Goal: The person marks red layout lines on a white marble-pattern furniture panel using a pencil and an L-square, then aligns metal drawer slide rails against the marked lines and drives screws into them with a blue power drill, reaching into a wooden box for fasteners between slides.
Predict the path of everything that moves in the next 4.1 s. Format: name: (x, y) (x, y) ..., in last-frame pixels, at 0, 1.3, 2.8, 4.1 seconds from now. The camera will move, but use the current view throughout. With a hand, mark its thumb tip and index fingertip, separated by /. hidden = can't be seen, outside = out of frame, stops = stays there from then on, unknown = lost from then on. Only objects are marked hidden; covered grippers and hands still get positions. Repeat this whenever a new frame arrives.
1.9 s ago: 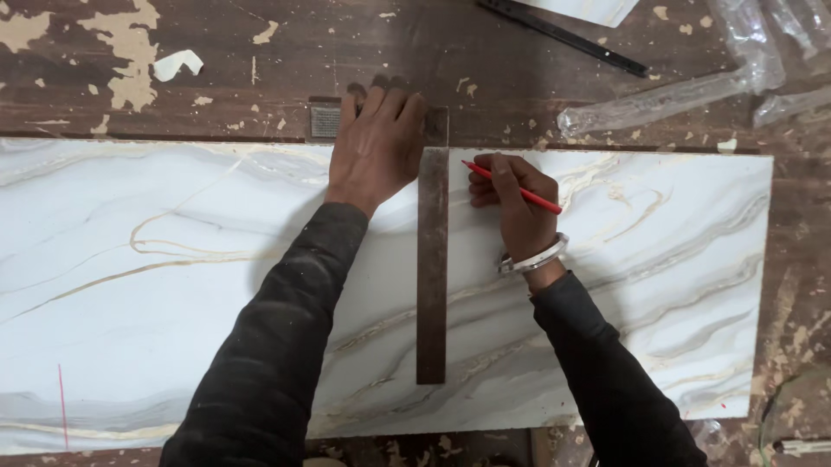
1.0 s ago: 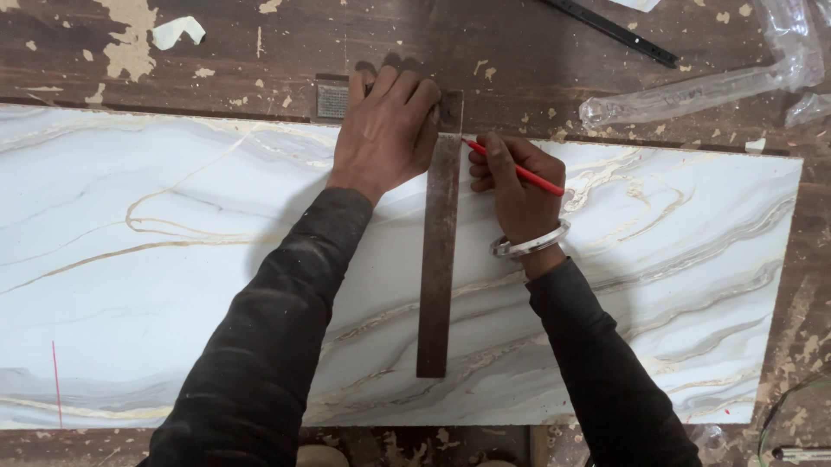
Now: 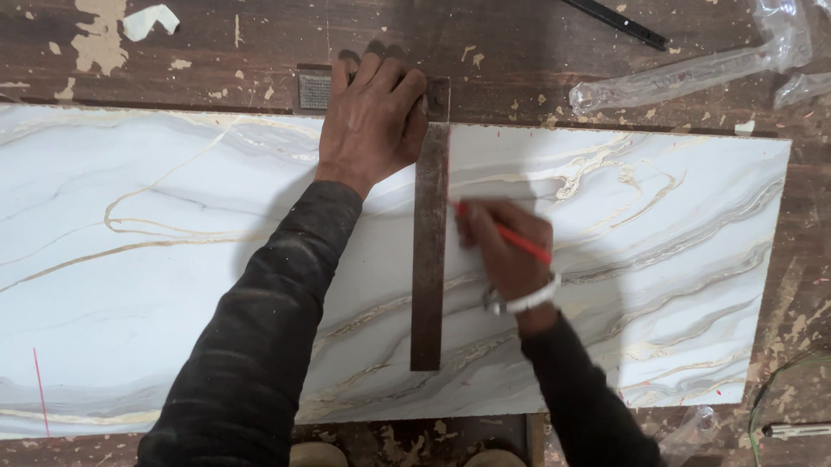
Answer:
metal L-square: (430, 231) (409, 252) (457, 253) (457, 252)
red pencil: (504, 233) (518, 379) (532, 184) (529, 340)
left hand: (414, 104)/(415, 89) (390, 120)/(387, 119) (455, 200)/(449, 121) (455, 202)/(449, 124)
right hand: (475, 208)/(464, 205) (490, 352)/(482, 341) (500, 170)/(499, 158) (494, 327)/(490, 318)

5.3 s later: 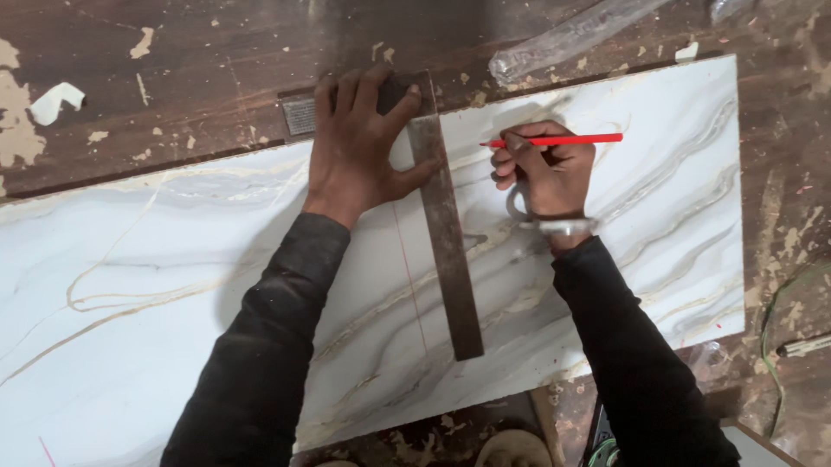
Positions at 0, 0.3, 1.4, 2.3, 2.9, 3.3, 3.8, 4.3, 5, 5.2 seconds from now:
metal L-square: (445, 223) (460, 226) (463, 223) (462, 226) (461, 230) (488, 229) (555, 218) (551, 215) stops
red pencil: (553, 140) (550, 144) (519, 126) (532, 189) (582, 135) (653, 196) (639, 198) (607, 129) (603, 177) (621, 276)
left hand: (432, 168)/(413, 101) (452, 156)/(431, 95) (454, 156)/(432, 95) (440, 156)/(434, 102) (437, 160)/(430, 105) (479, 158)/(463, 111) (534, 133)/(533, 94) (525, 134)/(526, 98) (521, 141)/(522, 105) (521, 138)/(519, 107)
right hand: (516, 137)/(510, 137) (513, 139)/(507, 139) (486, 118)/(482, 109) (498, 184)/(493, 177) (551, 123)/(543, 124) (626, 185)/(617, 186) (613, 185)/(604, 183) (583, 118)/(570, 116) (576, 166)/(566, 162) (590, 261)/(582, 256)

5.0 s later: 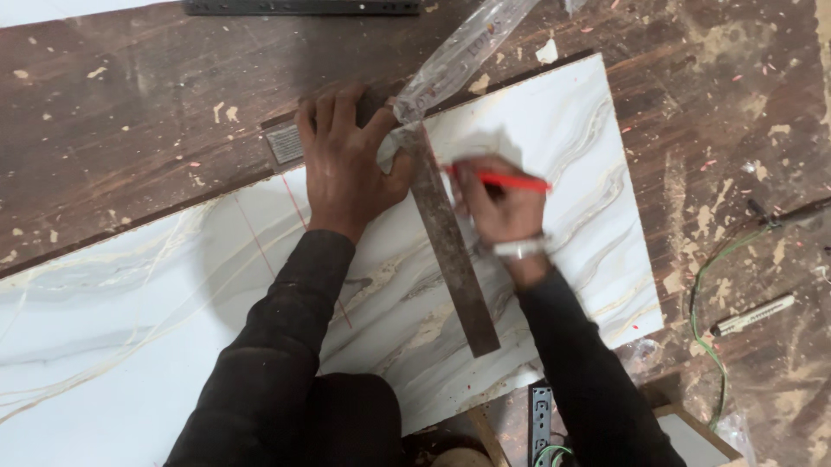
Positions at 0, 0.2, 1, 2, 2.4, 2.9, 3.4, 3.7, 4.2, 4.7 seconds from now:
metal L-square: (443, 232) (445, 233) (444, 226) (488, 212) (491, 210) (491, 212) (491, 212) (491, 212) (489, 212) (576, 186)
red pencil: (496, 178) (530, 278) (475, 77) (551, 121) (531, 110) (527, 114) (555, 194) (530, 82) (660, 142) (654, 138)
empty clear plastic sleeve: (465, 54) (465, 54) (421, 20) stops
left hand: (400, 155)/(391, 118) (400, 151)/(389, 120) (401, 152)/(392, 108) (440, 157)/(437, 86) (448, 152)/(441, 82) (453, 146)/(441, 83) (452, 151)/(441, 85) (452, 152)/(442, 85) (454, 146)/(439, 89) (541, 113)/(536, 56)
right hand: (466, 170)/(457, 167) (497, 267)/(491, 262) (446, 74)/(441, 68) (525, 112)/(511, 109) (502, 106)/(492, 101) (498, 108)/(490, 101) (524, 189)/(516, 183) (496, 83)/(485, 90) (639, 127)/(618, 130) (640, 124)/(612, 129)

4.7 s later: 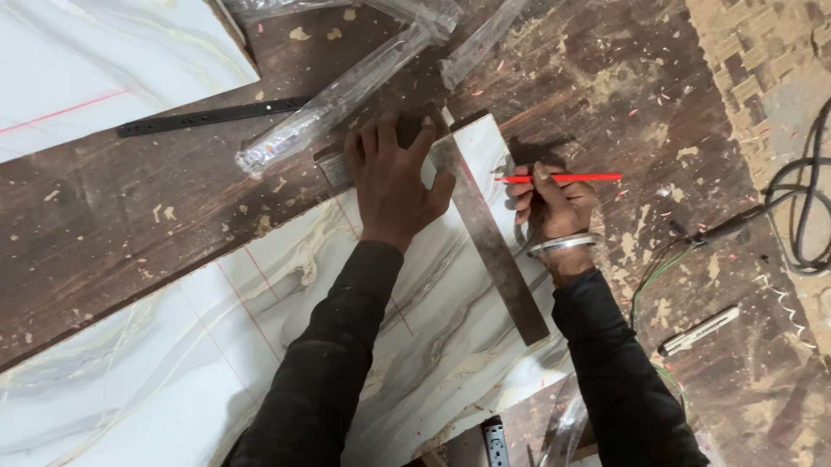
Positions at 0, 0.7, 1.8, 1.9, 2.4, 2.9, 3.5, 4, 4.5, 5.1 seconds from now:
metal L-square: (487, 233) (499, 228) (498, 226) (499, 226) (500, 224) (497, 228) (299, 238) (180, 209) (191, 244) (221, 198)
red pencil: (560, 178) (557, 167) (577, 241) (591, 267) (595, 268) (623, 305) (610, 279) (600, 282) (607, 280) outside
left hand: (445, 173)/(429, 125) (440, 164)/(443, 115) (435, 167)/(443, 118) (435, 167)/(443, 117) (434, 169)/(441, 117) (445, 159)/(441, 117) (145, 224)/(131, 202) outside (95, 338)/(24, 286) (79, 235)/(9, 198)
right hand: (543, 167)/(522, 172) (534, 156)/(517, 158) (545, 232)/(541, 223) (558, 260)/(553, 250) (561, 262)/(555, 260) (617, 290)/(600, 284) (603, 266)/(578, 259) (594, 270)/(569, 266) (607, 271)/(577, 261) outside/(442, 450)

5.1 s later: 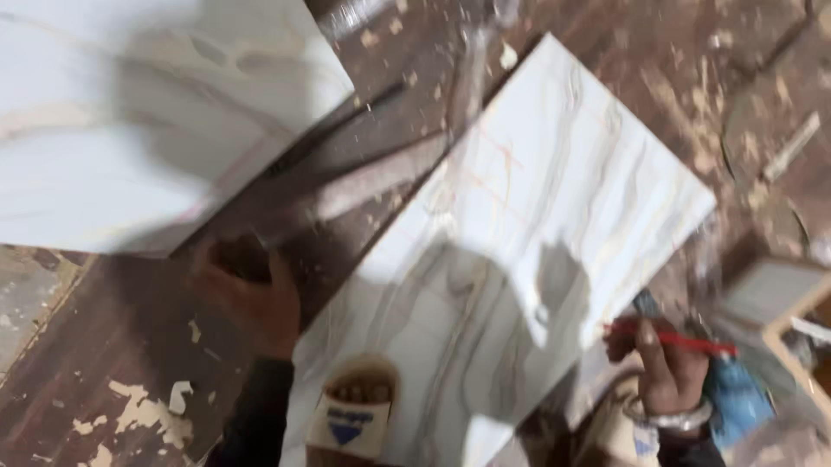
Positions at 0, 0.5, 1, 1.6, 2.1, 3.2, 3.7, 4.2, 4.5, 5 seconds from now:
metal L-square: (364, 185) (326, 176) (291, 185) (298, 197) stops
red pencil: (671, 339) outside (659, 367) (606, 400) stops
clear plastic slide wrapper: hidden hidden hidden hidden hidden hidden (784, 365) (533, 384) (508, 415) (468, 407)
black telescopic drawer slide: hidden hidden hidden hidden hidden hidden (745, 358) (522, 373) (502, 404) (457, 403)
black telescopic drawer slide: hidden hidden hidden hidden hidden hidden (713, 351) (514, 365) (497, 395) (452, 401)
left hand: (272, 257)/(218, 245) (237, 207)/(187, 177) (256, 231)/(242, 200) (496, 249)/(510, 226) (667, 203)/(675, 169) (661, 217)/(661, 177) (633, 176)/(632, 173) (530, 397)/(550, 358) (510, 400)/(516, 383) (470, 359)/(462, 354)
right hand: (642, 324)/(621, 317) outside/(558, 453) (627, 360)/(641, 327) (577, 407)/(599, 389) outside unknown

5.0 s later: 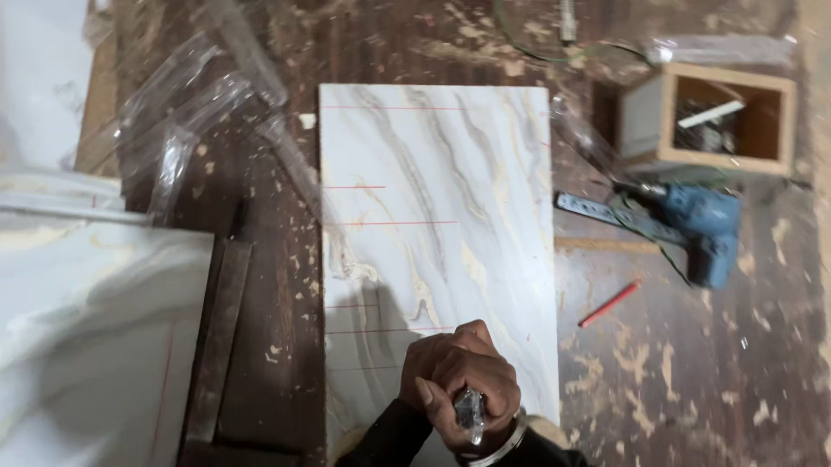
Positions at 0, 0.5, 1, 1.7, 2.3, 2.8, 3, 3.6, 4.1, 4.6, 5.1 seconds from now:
clear plastic slide wrapper: (469, 410) (427, 396) (278, 347) (173, 424) stops
black telescopic drawer slide: (469, 410) (456, 349) (628, 306) (530, 337) (434, 330) (464, 347) (514, 339) (533, 340) (617, 275) (526, 310) (452, 337)
black telescopic drawer slide: (469, 410) (456, 349) (632, 305) (443, 317) (449, 338) (445, 347) (445, 347) (445, 347) (445, 347) (445, 345) (439, 399)
thin black inner slide rail: hidden hidden hidden hidden hidden hidden (298, 344) (351, 358) (212, 404) outside outside
left hand: (469, 358)/(464, 358) (459, 340)/(457, 323) (285, 344)/(269, 345) (405, 356)/(399, 334) (403, 369)/(406, 350) (378, 348)/(380, 344) (281, 344)/(286, 329) (365, 362)/(352, 355) (244, 395)/(251, 380) (414, 366)/(400, 332) (380, 376)/(368, 356)
right hand: (423, 375)/(450, 399) (417, 353)/(424, 331) (724, 310)/(650, 288) (601, 316)/(545, 296) (494, 339)/(486, 335) (444, 360)/(469, 348) (501, 327)/(507, 325) (526, 308)/(539, 321) (635, 277)/(632, 277) (533, 323)/(549, 313) (505, 326)/(507, 294)

